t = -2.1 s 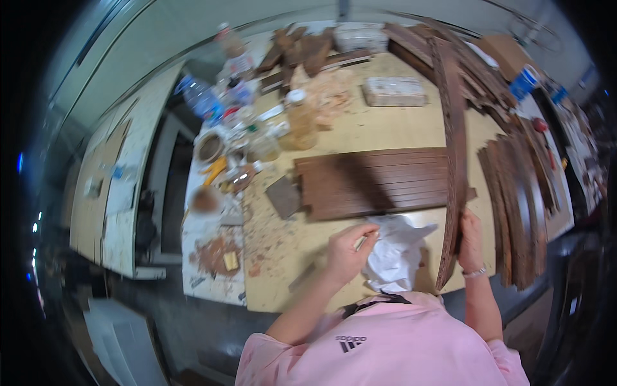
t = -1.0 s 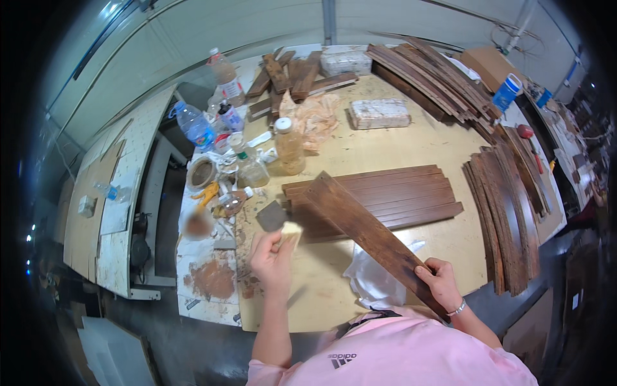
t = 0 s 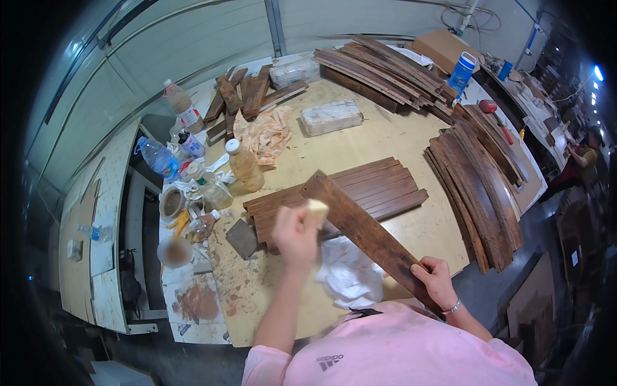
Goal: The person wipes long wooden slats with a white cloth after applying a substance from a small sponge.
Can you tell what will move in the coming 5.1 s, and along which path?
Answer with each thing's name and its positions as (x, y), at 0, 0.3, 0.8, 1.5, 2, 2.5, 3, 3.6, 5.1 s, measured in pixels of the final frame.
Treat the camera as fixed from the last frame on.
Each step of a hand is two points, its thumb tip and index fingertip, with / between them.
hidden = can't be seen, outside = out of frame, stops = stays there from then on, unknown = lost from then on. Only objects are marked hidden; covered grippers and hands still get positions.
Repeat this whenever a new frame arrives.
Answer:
long dark wooden slat: (372, 236) (371, 231) (374, 187) (410, 174) (362, 219) (348, 260) (356, 229) (378, 226) (375, 253)
small yellow sponge: (315, 212) (331, 221) (403, 272) (373, 251) (364, 213) (217, 235) (208, 307) stops
white cloth: (351, 273) (351, 273) (351, 273) (351, 273) (351, 273) (351, 273) (351, 273) (413, 258) (300, 210)
left hand: (319, 215)/(311, 212) (334, 223)/(324, 220) (398, 275)/(397, 269) (374, 261)/(372, 250) (362, 219)/(357, 213) (222, 237)/(216, 237) (274, 283)/(267, 272) (404, 288)/(419, 272) (284, 186)/(283, 180)
right hand: (412, 267)/(419, 275) (411, 264)/(417, 273) (400, 210)/(398, 217) (406, 173)/(402, 185) (367, 232)/(366, 247) (390, 268)/(397, 284) (395, 248)/(403, 260) (416, 254)/(411, 236) (397, 264)/(381, 277)

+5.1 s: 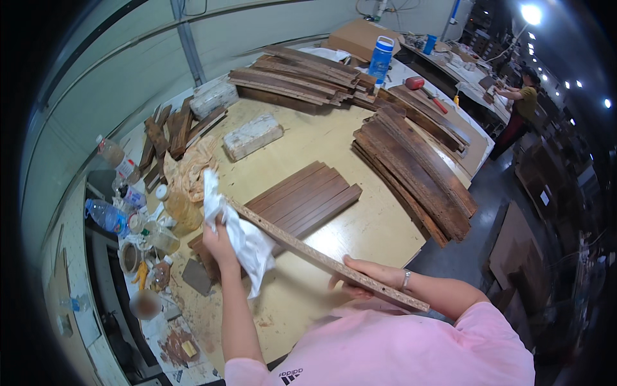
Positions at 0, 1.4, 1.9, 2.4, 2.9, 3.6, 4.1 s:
long dark wooden slat: (318, 261) (427, 166) stops
long dark wooden slat: hidden (291, 238) (304, 285) (304, 219) (307, 177) (322, 261) (331, 244)
white cloth: (239, 236) (317, 284) (280, 268) (321, 240) (321, 232) (255, 189) (288, 258)
left hand: (219, 217)/(218, 211) (312, 282)/(305, 270) (271, 267)/(265, 248) (319, 257)/(329, 240) (316, 253)/(334, 231) (250, 199)/(243, 181) (279, 250)/(277, 245)
right hand: (342, 266)/(334, 281) (323, 233)/(324, 228) (319, 282)/(330, 280) (343, 235)/(341, 247) (333, 192)/(324, 202) (345, 280)/(356, 297) (379, 259)/(384, 263)

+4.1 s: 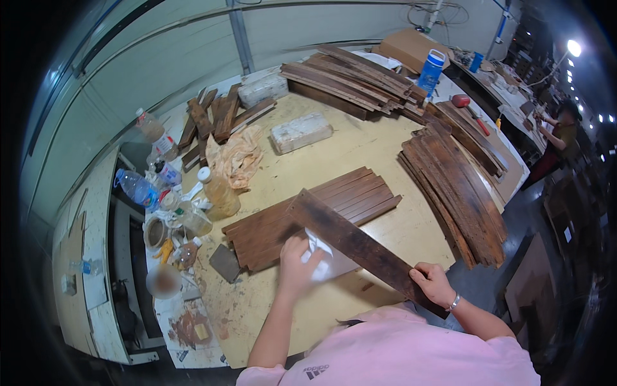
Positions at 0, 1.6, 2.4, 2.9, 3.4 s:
long dark wooden slat: (366, 251) (465, 180) (468, 196) (468, 196) (455, 202)
white cloth: (323, 259) (355, 261) (349, 264) (353, 261) (359, 263)
left hand: (315, 250)/(313, 245) (344, 281)/(345, 267) (341, 281)/(342, 266) (338, 280)/(338, 264) (371, 191)/(370, 180)
right hand: (410, 272)/(414, 277) (468, 205)/(477, 194) (355, 228)/(357, 224) (405, 241)/(409, 233) (497, 265)/(484, 269)

